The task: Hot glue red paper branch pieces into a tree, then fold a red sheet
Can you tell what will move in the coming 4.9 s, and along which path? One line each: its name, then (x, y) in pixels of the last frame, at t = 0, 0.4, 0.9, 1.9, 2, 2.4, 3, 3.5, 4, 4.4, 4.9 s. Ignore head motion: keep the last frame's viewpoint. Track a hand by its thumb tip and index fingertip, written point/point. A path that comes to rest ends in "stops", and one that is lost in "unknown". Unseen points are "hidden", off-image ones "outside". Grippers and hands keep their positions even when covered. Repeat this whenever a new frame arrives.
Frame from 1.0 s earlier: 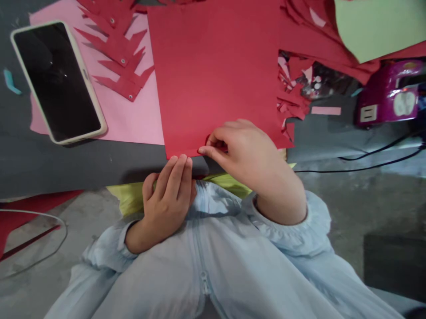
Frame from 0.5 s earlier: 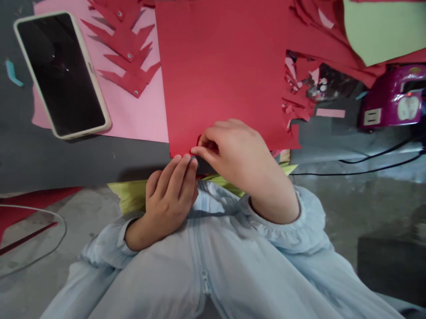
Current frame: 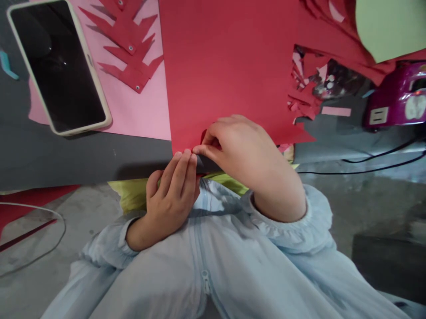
left hand: (196, 179)/(198, 157) (194, 179)/(199, 160) (190, 181)/(196, 165) (189, 180)/(195, 159) (190, 180)/(196, 158) (193, 177)/(198, 151) (199, 177)/(209, 157) (198, 182)/(205, 168) (196, 179)/(198, 162) (195, 176)/(192, 157) (201, 174)/(209, 153)
right hand: (197, 144)/(206, 151) (196, 145)/(205, 149) (192, 142)/(198, 150) (197, 144)/(204, 151) (206, 146)/(212, 152) (216, 143)/(223, 151) (217, 143)/(222, 149) (216, 144)/(223, 150) (216, 144)/(222, 151) (216, 143)/(222, 151) (222, 144)/(227, 151)

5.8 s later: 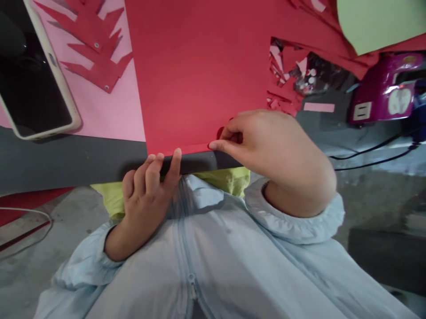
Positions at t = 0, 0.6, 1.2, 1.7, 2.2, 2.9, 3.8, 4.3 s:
left hand: (176, 175)/(182, 152) (190, 180)/(194, 155) (191, 177)/(196, 153) (195, 177)/(199, 150) (201, 178)/(205, 151) (202, 179)/(203, 159) (202, 173)/(200, 148) (207, 171)/(220, 145)
right hand: (215, 141)/(223, 150) (213, 141)/(222, 151) (231, 143)/(235, 150) (229, 139)/(235, 146) (229, 138)/(233, 145) (221, 140)/(229, 150) (230, 136)/(239, 148) (229, 135)/(237, 147)

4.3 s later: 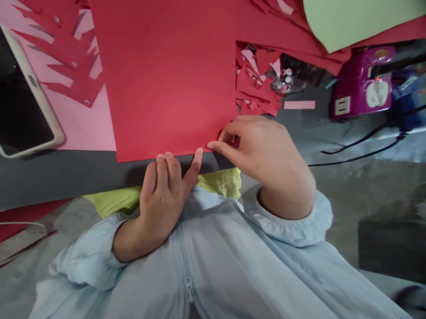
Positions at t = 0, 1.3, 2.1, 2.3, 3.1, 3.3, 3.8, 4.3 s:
large red paper sheet: (172, 71) (175, 70) (177, 69) (177, 68) (171, 81) (169, 81) (166, 82) (165, 79)
left hand: (194, 177)/(202, 151) (209, 175)/(222, 145) (211, 174)/(232, 143) (213, 176)/(225, 145) (171, 184)/(162, 161) (151, 185)/(141, 164) (153, 185)/(143, 164) (161, 187)/(155, 162)
right hand: (212, 141)/(221, 152) (242, 139)/(245, 142) (240, 158)/(231, 146) (239, 158)/(230, 147) (213, 166)/(211, 154) (212, 166)/(212, 155) (177, 172)/(163, 155) (181, 156)/(187, 155)

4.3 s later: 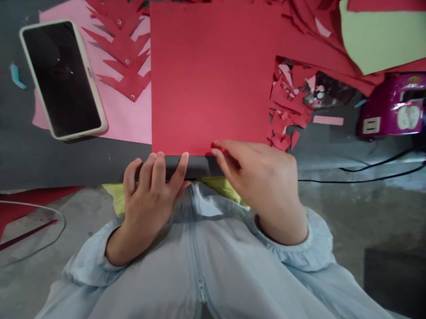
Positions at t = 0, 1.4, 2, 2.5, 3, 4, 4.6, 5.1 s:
left hand: (187, 182)/(187, 156) (200, 182)/(185, 156) (197, 182)/(184, 154) (182, 180)/(174, 154) (192, 182)/(185, 152) (212, 182)/(211, 155) (214, 180)/(206, 151) (217, 179)/(225, 152)
right hand: (214, 153)/(216, 153) (219, 144)/(229, 153) (216, 146)/(223, 151) (213, 145)/(220, 152) (212, 145)/(219, 152) (233, 145)/(238, 151) (236, 143)/(243, 151) (236, 143)/(243, 150)

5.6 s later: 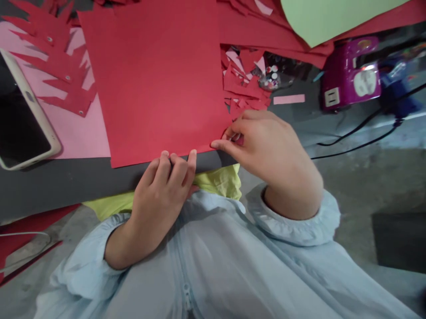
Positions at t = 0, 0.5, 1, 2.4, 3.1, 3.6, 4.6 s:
large red paper sheet: (162, 82) (161, 80) (162, 79) (161, 83) (163, 89) (161, 91) (159, 86)
left hand: (192, 183)/(192, 154) (200, 181)/(201, 151) (200, 177)/(215, 146) (188, 178)/(192, 154) (208, 182)/(198, 153) (160, 188)/(137, 164) (158, 189)/(150, 163)
right hand: (214, 140)/(224, 147) (215, 138)/(222, 145) (250, 152)/(234, 148) (209, 170)/(195, 150) (229, 170)/(224, 150) (229, 170)/(225, 151) (187, 175)/(175, 154)

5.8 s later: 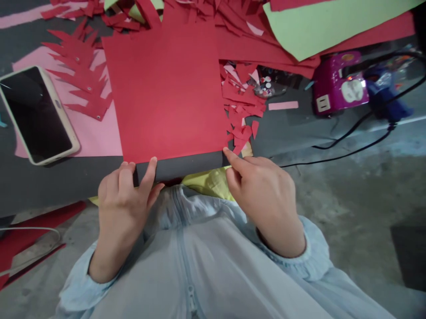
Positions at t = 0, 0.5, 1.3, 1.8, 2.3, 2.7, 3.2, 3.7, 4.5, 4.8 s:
left hand: (158, 184)/(155, 161) (159, 183)/(155, 161) (160, 184)/(156, 160) (156, 184)/(157, 161) (156, 185)/(157, 161) (160, 187)/(157, 163) (123, 187)/(126, 184) (120, 174)/(120, 163) (124, 174)/(131, 169) (124, 175)/(125, 171)
right hand: (236, 167)/(225, 151) (237, 166)/(225, 154) (190, 172)/(179, 155) (225, 168)/(216, 152) (238, 167)/(227, 152) (236, 165)/(227, 152) (237, 161)/(231, 160) (201, 183)/(197, 184) (188, 177)/(184, 179) (173, 159)/(174, 157)

